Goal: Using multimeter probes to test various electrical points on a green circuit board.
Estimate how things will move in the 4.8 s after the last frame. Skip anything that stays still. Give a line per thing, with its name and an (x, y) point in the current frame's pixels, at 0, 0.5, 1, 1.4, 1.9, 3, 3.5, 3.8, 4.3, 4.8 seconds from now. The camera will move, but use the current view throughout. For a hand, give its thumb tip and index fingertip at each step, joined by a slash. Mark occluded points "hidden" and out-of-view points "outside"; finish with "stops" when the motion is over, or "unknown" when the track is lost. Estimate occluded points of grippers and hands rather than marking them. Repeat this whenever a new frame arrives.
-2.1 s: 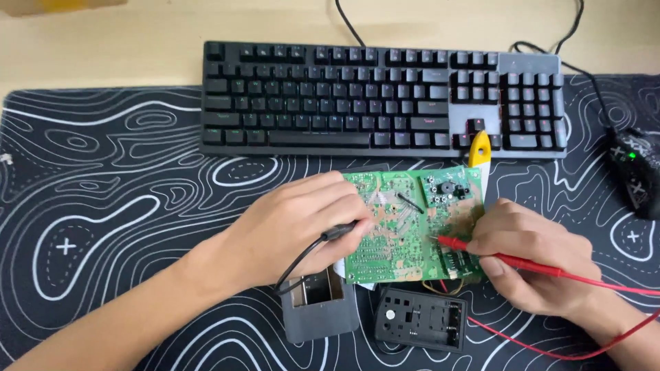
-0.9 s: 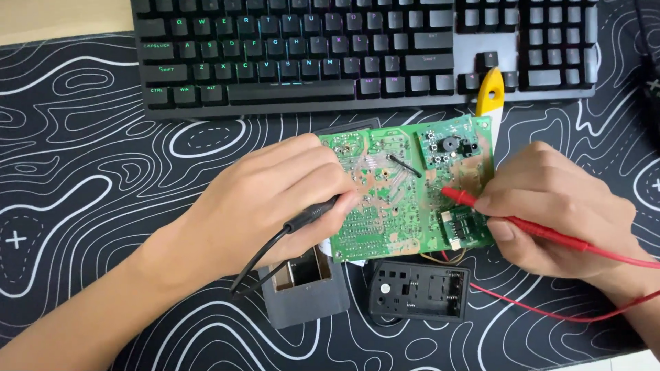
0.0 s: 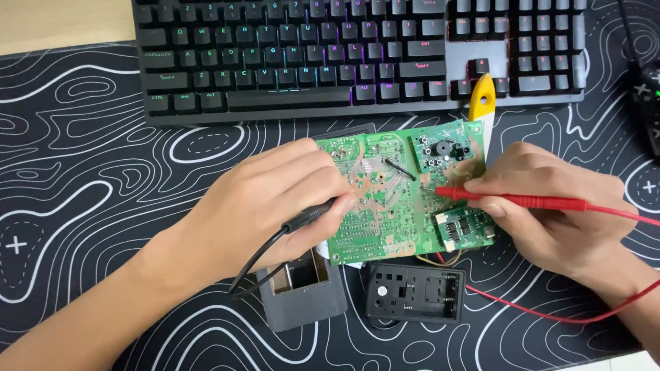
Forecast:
red multimeter probe: (511, 200) (536, 196) (512, 203) (504, 213) (502, 204) (502, 214) (499, 216) (500, 219) (503, 220) (489, 232)
right hand: (483, 200)/(478, 186) (513, 194)/(503, 180) (490, 203)/(476, 187) (477, 211)/(470, 195) (481, 203)/(467, 192) (482, 213)/(464, 201) (478, 215)/(462, 200) (483, 217)/(464, 203) (484, 218)/(467, 203) (468, 230)/(452, 217)

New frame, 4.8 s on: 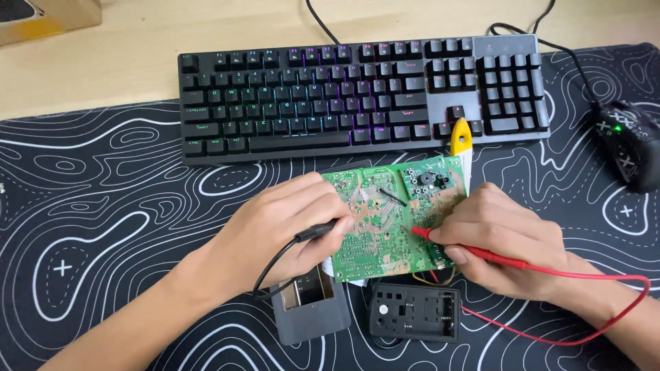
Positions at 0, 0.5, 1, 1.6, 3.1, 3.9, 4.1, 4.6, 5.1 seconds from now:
red multimeter probe: (469, 248) (485, 225) (486, 231) (478, 226) (459, 230) (530, 255) (511, 264) (499, 257) (520, 246)
right hand: (452, 247)/(438, 237) (448, 283)/(447, 230) (447, 271)/(452, 238) (438, 268)/(443, 232) (428, 267)/(424, 239) (502, 262)/(489, 236) (480, 268)/(464, 253) (467, 258)/(462, 247) (492, 255)/(477, 242)

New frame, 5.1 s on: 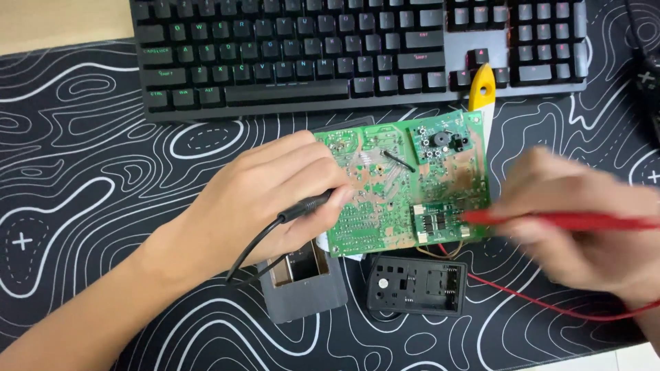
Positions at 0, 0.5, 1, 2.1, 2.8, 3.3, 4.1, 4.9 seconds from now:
red multimeter probe: (547, 220) (547, 138) (573, 173) (568, 178) (556, 182) (538, 190) (540, 188) (540, 184)
right hand: (512, 229)/(495, 214) (519, 127)/(521, 140) (536, 164)/(534, 164) (537, 169)/(534, 183) (528, 174)/(521, 186) (509, 187)/(499, 185) (508, 184)/(498, 184) (510, 184)/(503, 188)

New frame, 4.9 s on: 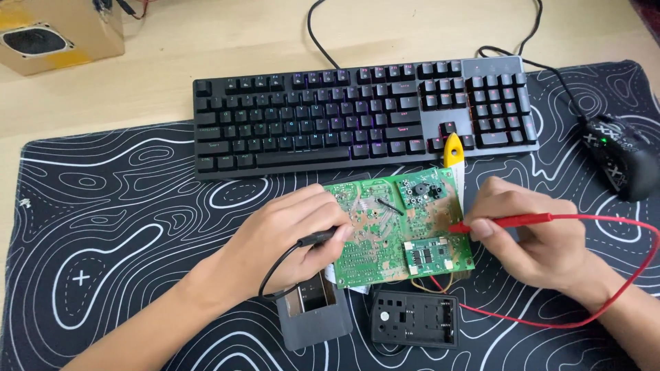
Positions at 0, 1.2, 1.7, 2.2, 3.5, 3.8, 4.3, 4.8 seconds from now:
red multimeter probe: (500, 223) (491, 214) (500, 210) (497, 216) (500, 209) (509, 200) (520, 196) (521, 200)
right hand: (477, 223)/(473, 227) (469, 217)/(462, 217) (477, 215)/(466, 215) (461, 228)/(464, 224) (465, 218)/(468, 217) (472, 210)/(473, 205) (483, 207)/(484, 207) (485, 211)/(485, 211)

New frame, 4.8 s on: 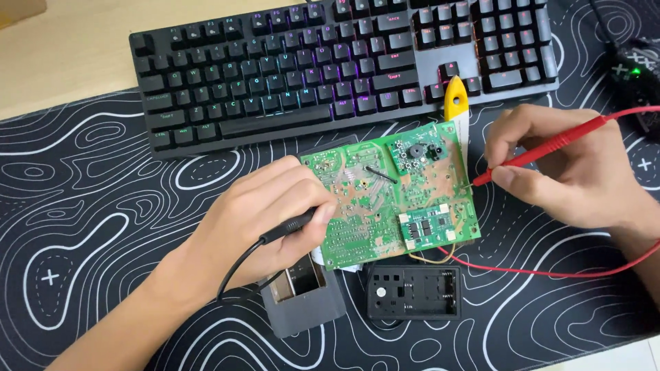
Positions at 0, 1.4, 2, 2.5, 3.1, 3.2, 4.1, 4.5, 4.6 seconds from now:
red multimeter probe: (539, 151) (505, 140) (504, 151) (509, 151) (508, 151) (507, 150) (523, 147) stops
black multimeter probe: (290, 226) (287, 230) (287, 231) (287, 231) (287, 231) (287, 231) (290, 242) (289, 239) (290, 236)
right hand: (495, 168)/(494, 168) (481, 165)/(484, 172) (489, 179)/(478, 177) (496, 181)/(480, 171) (498, 181)/(487, 170) (499, 179)/(486, 170) (487, 181)/(487, 181) (484, 180)/(487, 184) (485, 179)/(491, 184)

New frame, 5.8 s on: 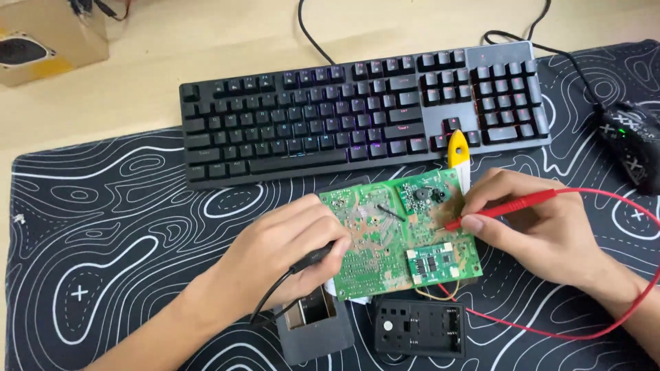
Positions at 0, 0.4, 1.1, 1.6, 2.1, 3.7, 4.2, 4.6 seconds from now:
red multimeter probe: (500, 210) (502, 207) (502, 207) (501, 206) (501, 207) (656, 115) (651, 124) (648, 124)
right hand: (467, 219)/(466, 219) (468, 217)/(468, 219) (466, 218)/(468, 218) (465, 218)/(467, 218) (465, 219)/(467, 219) (608, 136)/(624, 95) (612, 156)/(614, 115) (613, 160)/(613, 119)

